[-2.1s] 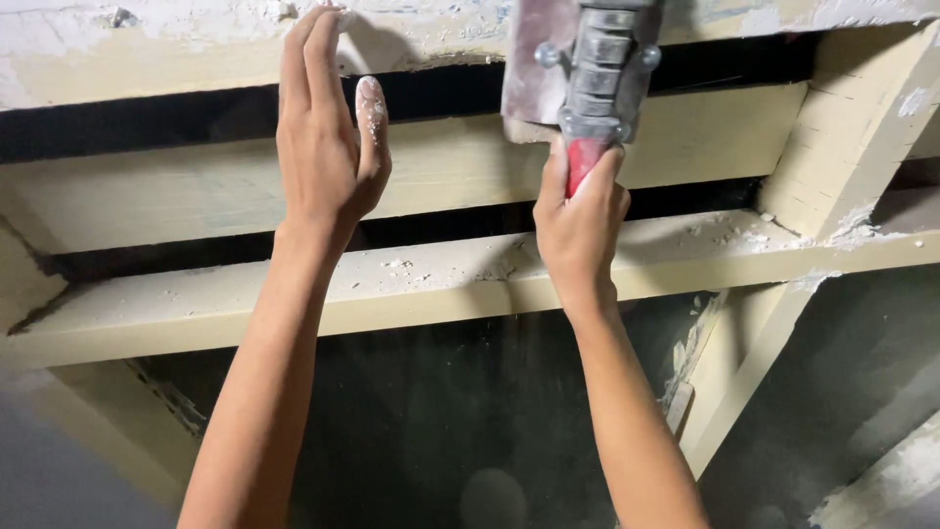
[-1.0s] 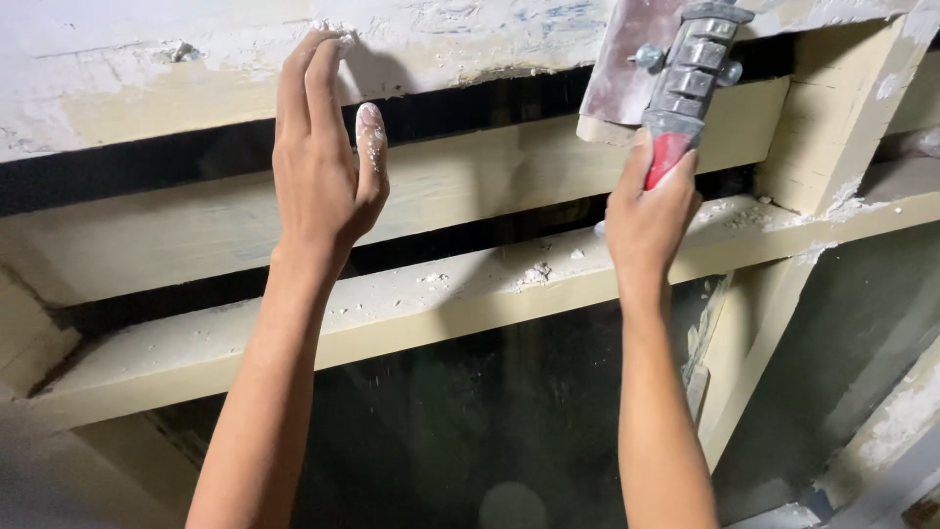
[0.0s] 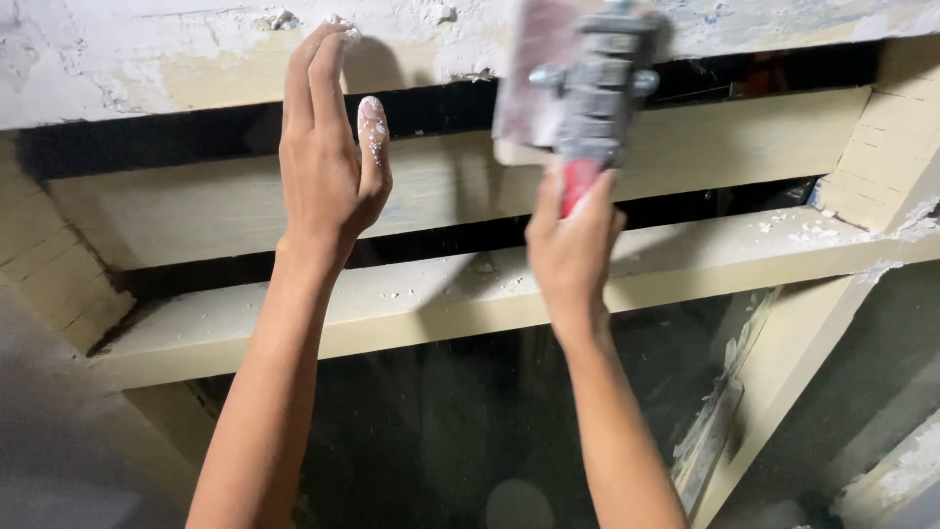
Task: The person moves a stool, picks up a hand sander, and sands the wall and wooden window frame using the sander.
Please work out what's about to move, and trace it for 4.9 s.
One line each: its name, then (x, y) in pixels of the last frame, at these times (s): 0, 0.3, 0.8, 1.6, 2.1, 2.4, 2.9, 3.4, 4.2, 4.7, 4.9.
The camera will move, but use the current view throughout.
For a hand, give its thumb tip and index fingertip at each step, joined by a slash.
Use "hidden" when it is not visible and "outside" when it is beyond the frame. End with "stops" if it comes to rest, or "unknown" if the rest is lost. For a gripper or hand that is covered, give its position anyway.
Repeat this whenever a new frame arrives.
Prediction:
hand sander with red and grey handle: (590, 91) (633, 85) (535, 117) (684, 93) (664, 99) (774, 77) (830, 65) (897, 57) outside outside outside
left hand: (373, 96)/(341, 37) (338, 101)/(306, 39) (321, 101)/(291, 47) (402, 120)/(379, 56) (432, 84)/(405, 21) (509, 88)/(492, 24) (533, 71)/(511, 6) (630, 64)/outside (780, 57)/outside (822, 50)/outside (816, 57)/outside
right hand: (557, 166)/(587, 174) (582, 158)/(616, 168) (504, 189)/(546, 187) (626, 158)/(670, 162) (631, 169)/(651, 181) (714, 146)/(731, 157) (780, 125)/(786, 150) (835, 127)/(852, 133) outside outside (921, 146)/outside

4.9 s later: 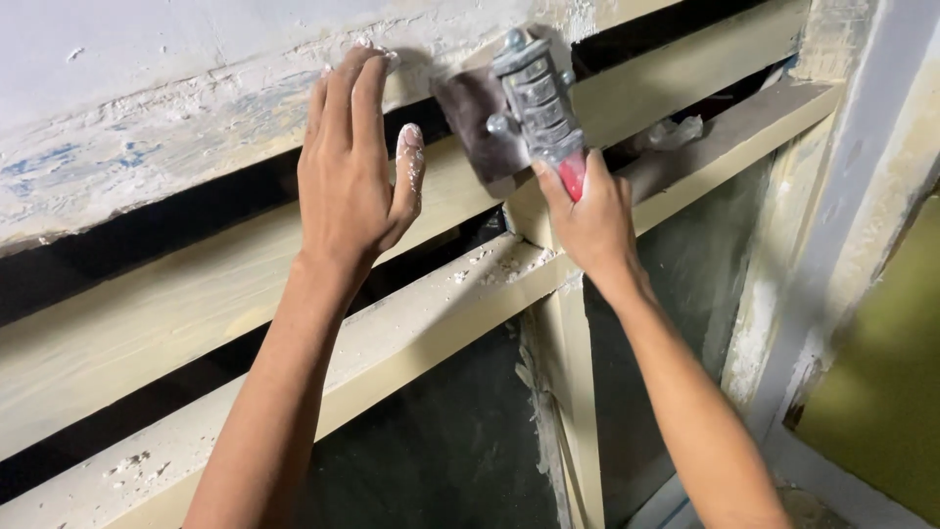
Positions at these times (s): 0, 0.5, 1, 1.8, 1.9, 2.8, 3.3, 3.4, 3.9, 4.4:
hand sander with red and grey handle: (529, 112) (581, 159) (620, 84) (621, 56) (621, 65) (610, 100) (605, 95) (624, 74) (610, 103) (595, 124)
left hand: (409, 127)/(372, 65) (485, 130)/(464, 69) (500, 116)/(477, 46) (507, 150)/(485, 77) (507, 142)/(485, 75) (525, 126)/(508, 59) (508, 120)/(490, 53) (509, 119)/(489, 52) (503, 113)/(485, 40) (500, 112)/(482, 41)
right hand: (538, 170)/(569, 160) (581, 208)/(597, 212) (605, 140)/(616, 150) (608, 106)/(615, 122) (612, 111)/(617, 125) (600, 141)/(613, 147) (596, 141)/(609, 148) (611, 119)/(622, 130) (594, 153)/(607, 159) (588, 161)/(607, 166)

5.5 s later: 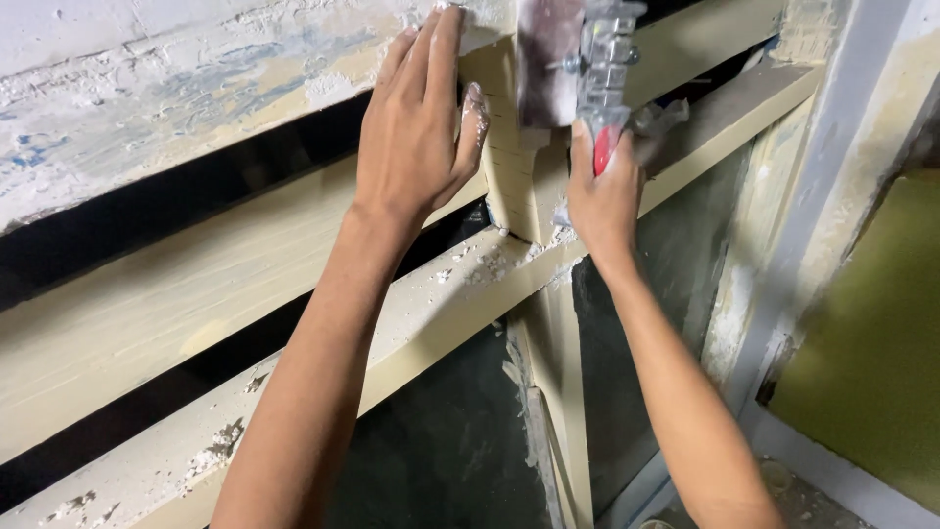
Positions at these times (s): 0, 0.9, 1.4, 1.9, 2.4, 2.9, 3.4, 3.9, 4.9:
hand sander with red and grey handle: (593, 68) (600, 42) (603, 37) (600, 26) (539, 44) (529, 41) (491, 40) (428, 51) (223, 128)
left hand: (469, 94)/(447, 9) (469, 94)/(453, 6) (478, 89)/outside (434, 94)/(404, 6) (381, 99)/(373, 37) (397, 102)/(373, 42) (346, 123)/(301, 52) (160, 164)/(62, 91) outside
right hand: (582, 123)/(598, 127) (590, 85)/(604, 97) (591, 77)/(613, 90) (591, 53)/(597, 74) (532, 106)/(554, 116) (525, 94)/(557, 94) (485, 99)/(523, 92) (426, 123)/(458, 117) (272, 217)/(305, 176)

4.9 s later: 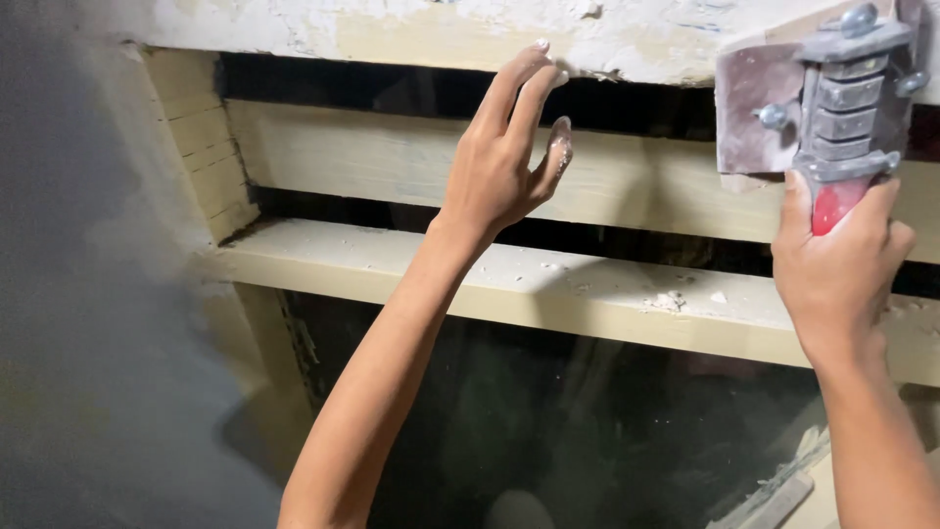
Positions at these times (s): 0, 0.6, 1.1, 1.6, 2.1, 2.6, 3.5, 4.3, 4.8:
hand sander with red and grey handle: (830, 115) (718, 68) (597, 75) (551, 52) (384, 47) outside outside outside outside
left hand: (561, 122)/(558, 69) (402, 103)/(390, 65) (385, 108)/(372, 70) (317, 94)/(298, 53) (198, 88)/(170, 38) (89, 48)/(72, 10) (110, 36)/outside outside outside
right hand: (803, 204)/(864, 184) (698, 159)/(773, 147) (588, 159)/(647, 156) (541, 141)/(600, 144) (375, 149)/(446, 139) (274, 67)/(344, 54) (254, 14)/outside (233, 19)/outside (213, 2)/outside

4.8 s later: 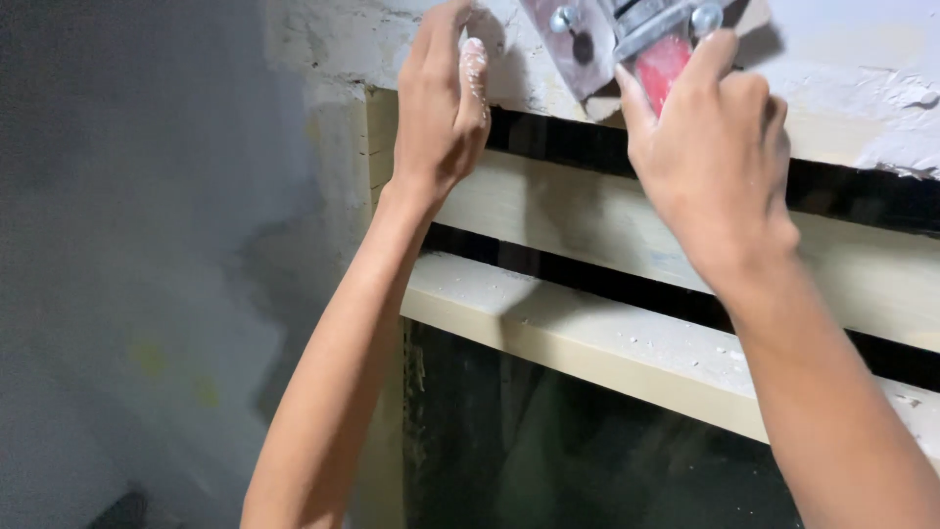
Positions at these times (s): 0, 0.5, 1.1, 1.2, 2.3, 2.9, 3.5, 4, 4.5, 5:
hand sander with red and grey handle: (639, 29) outside outside outside outside outside (612, 11) (673, 23) (920, 24) outside
left hand: (475, 40)/(477, 6) (481, 33)/outside (487, 23)/outside (484, 16)/outside (494, 20)/outside (478, 60)/(484, 20) (494, 72)/(485, 23) (554, 77)/(548, 38) (755, 109)/(751, 37) (911, 178)/(909, 103)
right hand: (626, 71)/(713, 50) (616, 33)/(710, 14) outside (620, 66)/(707, 57) outside (613, 66)/(691, 44) (619, 107)/(696, 85) (681, 120)/(753, 103) (895, 131)/outside outside

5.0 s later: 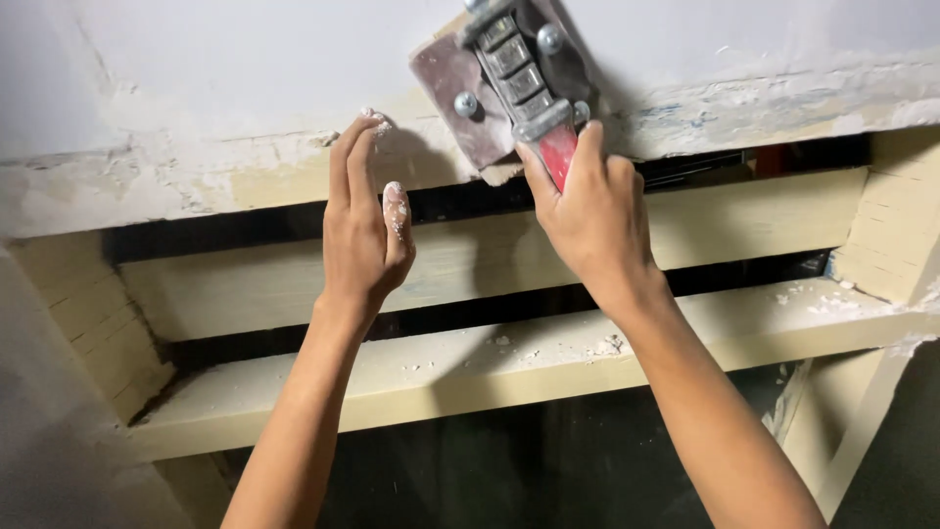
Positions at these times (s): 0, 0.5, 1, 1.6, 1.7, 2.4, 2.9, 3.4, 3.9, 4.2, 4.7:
hand sander with red and grey handle: (517, 85) (655, 120) (729, 130) (902, 105) outside outside outside outside outside outside outside
left hand: (393, 182)/(374, 126) (541, 190)/(526, 133) (608, 172)/(588, 122) (760, 187)/(752, 125) (779, 182)/(771, 119) (815, 178)/(805, 112) (809, 172)/(804, 105) (807, 179)/(801, 112) (812, 171)/(807, 105) (814, 173)/(811, 108) (820, 185)/(815, 123)
right hand: (526, 154)/(580, 147) (650, 187)/(706, 178) (721, 198)/(766, 194) (872, 172)/(921, 181) outside (908, 184)/outside outside outside outside outside outside

